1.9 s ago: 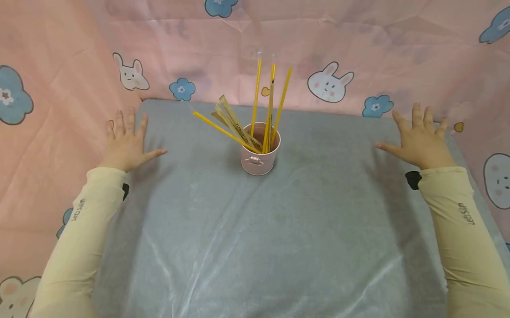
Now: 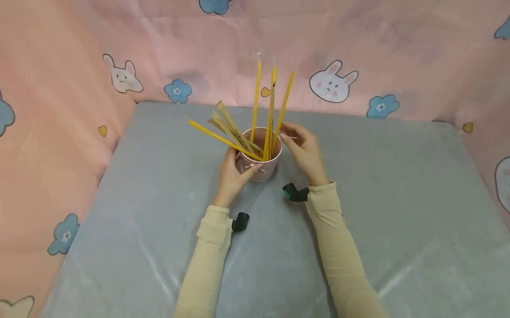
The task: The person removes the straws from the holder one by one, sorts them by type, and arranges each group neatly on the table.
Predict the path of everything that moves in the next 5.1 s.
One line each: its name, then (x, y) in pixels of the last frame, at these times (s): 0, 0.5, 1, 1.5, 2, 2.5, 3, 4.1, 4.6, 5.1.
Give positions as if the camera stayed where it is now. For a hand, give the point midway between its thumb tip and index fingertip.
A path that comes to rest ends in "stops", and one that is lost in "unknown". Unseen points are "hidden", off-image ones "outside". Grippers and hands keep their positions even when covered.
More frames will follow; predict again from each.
yellow straw in clear wrapper: (284, 110) (285, 112) (301, 113) (321, 112) (342, 110) (355, 112) (341, 117) (300, 157) (293, 164) (291, 167)
right hand: (288, 130) (284, 135) (291, 133) (304, 129) (320, 125) (337, 122) (332, 129) (305, 162) (298, 169) (297, 171)

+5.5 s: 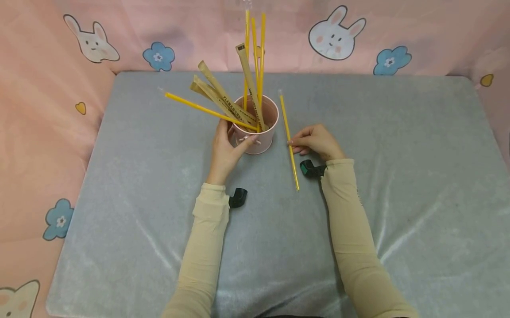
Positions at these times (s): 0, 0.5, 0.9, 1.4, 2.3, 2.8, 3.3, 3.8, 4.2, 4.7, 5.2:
right hand: (295, 143) (295, 143) (294, 145) (294, 146) (296, 144) (297, 130) (285, 110) (268, 99) (264, 100) (257, 105) (258, 109)

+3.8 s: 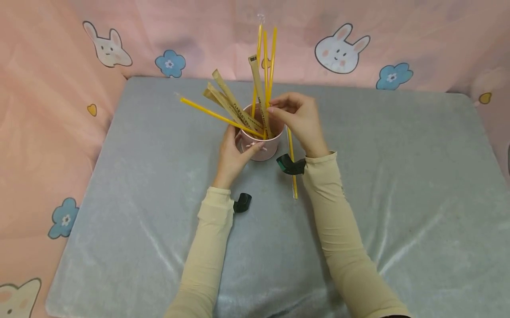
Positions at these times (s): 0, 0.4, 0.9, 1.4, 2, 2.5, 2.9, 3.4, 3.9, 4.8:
brown paper-wrapped straw: (261, 96) (259, 95) (254, 97) (255, 99) (305, 96) (331, 97) (342, 97) (359, 96) (362, 98) (326, 116)
right hand: (276, 107) (272, 108) (265, 112) (266, 117) (298, 112) (324, 107) (335, 103) (351, 103) (356, 107) (329, 126)

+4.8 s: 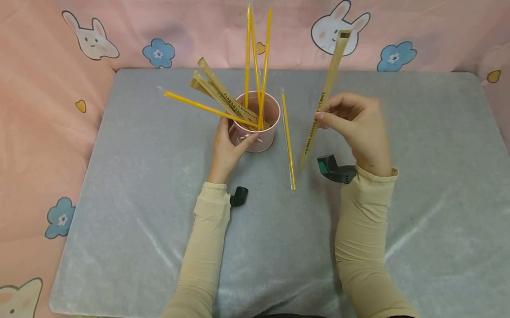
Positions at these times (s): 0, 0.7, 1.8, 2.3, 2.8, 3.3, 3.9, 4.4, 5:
brown paper-wrapped straw: (322, 104) (305, 122) (298, 134) (295, 137) (294, 141) (294, 141) (312, 138) (327, 141) (340, 141)
right hand: (325, 115) (311, 125) (303, 131) (300, 134) (298, 137) (299, 136) (317, 132) (331, 136) (343, 135)

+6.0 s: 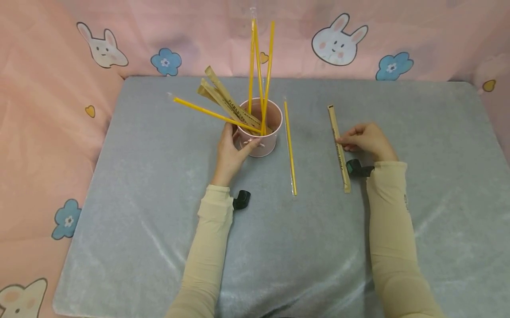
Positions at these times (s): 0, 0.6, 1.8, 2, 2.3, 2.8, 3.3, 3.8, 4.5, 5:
yellow straw in clear wrapper: (269, 77) (269, 77) (269, 77) (268, 78) (276, 80) (308, 84) (338, 85) (346, 85) (370, 83) (346, 105)
right hand: (345, 142) (326, 122) (272, 94) (272, 97) (278, 97) (299, 98) (327, 92) (341, 89) (363, 87) (349, 103)

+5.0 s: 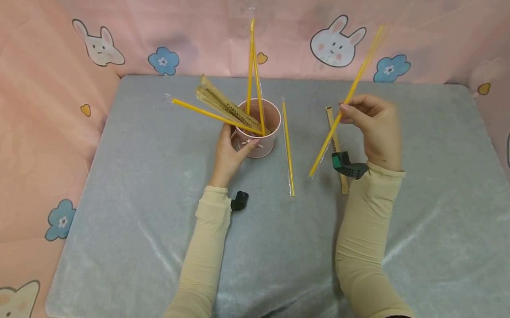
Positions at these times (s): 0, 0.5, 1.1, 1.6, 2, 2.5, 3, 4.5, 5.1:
yellow straw in clear wrapper: (344, 107) (321, 122) (301, 141) (294, 147) (294, 147) (293, 148) stops
right hand: (347, 105) (324, 123) (306, 140) (299, 144) (298, 143) (297, 143) (298, 144) (301, 118) (278, 100)

